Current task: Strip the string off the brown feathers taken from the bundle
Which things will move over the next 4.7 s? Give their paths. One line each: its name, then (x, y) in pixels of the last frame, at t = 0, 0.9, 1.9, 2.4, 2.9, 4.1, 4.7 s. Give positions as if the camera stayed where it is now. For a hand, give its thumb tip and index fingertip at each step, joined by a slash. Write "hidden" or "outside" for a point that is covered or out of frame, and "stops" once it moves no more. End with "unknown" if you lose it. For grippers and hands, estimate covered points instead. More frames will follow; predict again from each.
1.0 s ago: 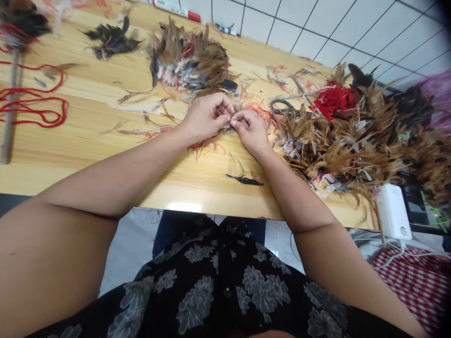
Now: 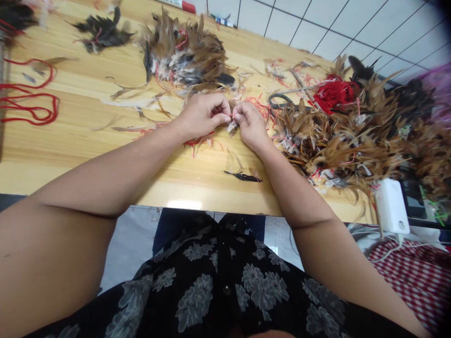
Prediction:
small tuft of brown feathers: (233, 115) (235, 96) (230, 91) (276, 59) (367, 142) hidden hidden
left hand: (230, 121)/(226, 117) (238, 126)/(225, 112) (235, 113)/(226, 100) (214, 94)/(215, 90) (214, 100)/(215, 101) (208, 101)/(215, 99) (211, 94)/(214, 89)
right hand: (223, 110)/(229, 118) (223, 107)/(227, 111) (223, 119)/(226, 128) (261, 78)/(259, 106) (352, 157)/(346, 164) unknown

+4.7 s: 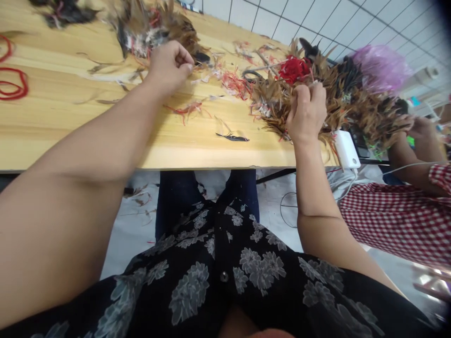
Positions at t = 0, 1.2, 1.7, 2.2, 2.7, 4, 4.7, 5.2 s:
small bunch of loose brown feathers: hidden (212, 103) (215, 101) (219, 101) (199, 75) (204, 67) stops
left hand: (190, 71)/(193, 65) (160, 67)/(163, 70) (166, 70)/(168, 69) (159, 88)/(161, 91) (194, 70)/(178, 71) (193, 79)/(183, 76) (190, 74)/(183, 68) (199, 72)/(192, 73)
right hand: (295, 101)/(289, 95) (224, 109)/(218, 110) (225, 104)/(219, 104) (227, 100)/(226, 102) (195, 80)/(196, 84) (192, 57)/(204, 86) (190, 62)/(201, 88) (188, 63)/(201, 87)

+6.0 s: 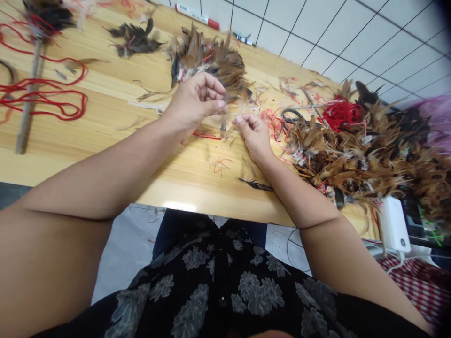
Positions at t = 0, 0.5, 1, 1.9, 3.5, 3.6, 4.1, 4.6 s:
small bunch of loose brown feathers: (242, 109) (239, 109) (239, 105) (239, 105) (247, 100) (248, 99) (236, 103) (236, 107)
left hand: (235, 108)/(221, 93) (237, 113)/(223, 100) (233, 114)/(222, 103) (239, 109)/(220, 99) (223, 125)/(222, 126) (226, 121)/(223, 119) (232, 117)/(225, 111) (232, 115)/(226, 109)
right hand: (229, 112)/(230, 125) (226, 112)/(228, 126) (231, 108)/(232, 122) (229, 108)/(232, 123) (238, 104)/(234, 119) (239, 103)/(235, 119) (227, 111)/(232, 125) (221, 110)/(237, 129)

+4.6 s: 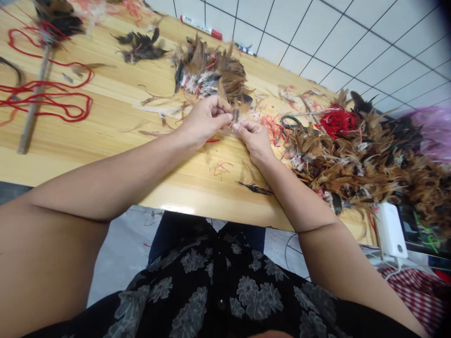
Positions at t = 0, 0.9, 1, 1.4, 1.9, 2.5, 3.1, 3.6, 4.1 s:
small bunch of loose brown feathers: (237, 113) (246, 112) (245, 113) (236, 119) (240, 119) (239, 116) (242, 108) (237, 112) (239, 116)
left hand: (233, 120)/(226, 114) (232, 116)/(222, 111) (232, 125)/(224, 117) (230, 134)/(226, 125) (230, 135)/(229, 130) (231, 119)/(225, 119) (240, 119)/(232, 120) (245, 125)/(229, 122) (244, 124)/(228, 123)
right hand: (222, 115)/(237, 133) (228, 113)/(240, 132) (226, 115)/(239, 133) (218, 126)/(233, 136) (226, 130)/(233, 138) (227, 119)/(227, 128) (230, 114)/(238, 129) (222, 115)/(239, 132) (219, 118)/(232, 134)

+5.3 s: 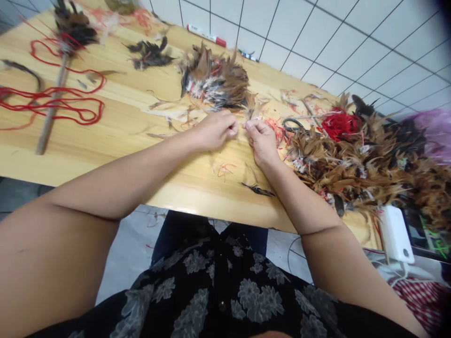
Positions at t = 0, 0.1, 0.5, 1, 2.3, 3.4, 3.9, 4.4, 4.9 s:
small bunch of loose brown feathers: (250, 112) (251, 111) (248, 112) (245, 113) (245, 115) (256, 107) (256, 108) (255, 108) (259, 109)
tuft of brown and dark feathers with string: hidden hidden hidden hidden hidden (230, 80) (228, 93) (232, 80) (250, 102)
left hand: (230, 137)/(230, 135) (230, 127)/(230, 124) (240, 125)/(236, 120) (231, 119)/(229, 119) (221, 112)/(221, 107) (224, 100)/(222, 98) (220, 107)/(221, 106) (224, 99)/(221, 97) (250, 119)/(237, 115)

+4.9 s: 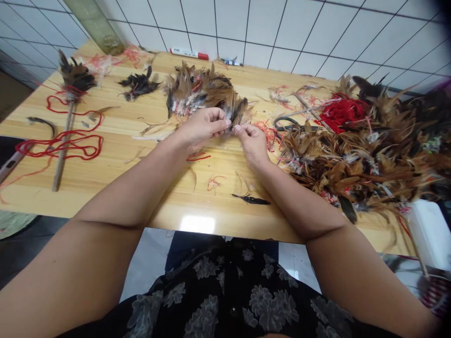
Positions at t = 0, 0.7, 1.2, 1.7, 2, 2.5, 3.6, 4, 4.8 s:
left hand: (236, 126)/(222, 125) (236, 135)/(224, 129) (239, 131)/(226, 119) (238, 131)/(223, 128) (239, 135)/(227, 129) (235, 127)/(223, 126) (235, 119)/(225, 120) stops
right hand: (227, 116)/(232, 132) (227, 127)/(232, 136) (220, 124)/(232, 137) (225, 131)/(234, 138) (233, 135)/(234, 141) (225, 130)/(227, 135) (221, 122)/(228, 131) stops

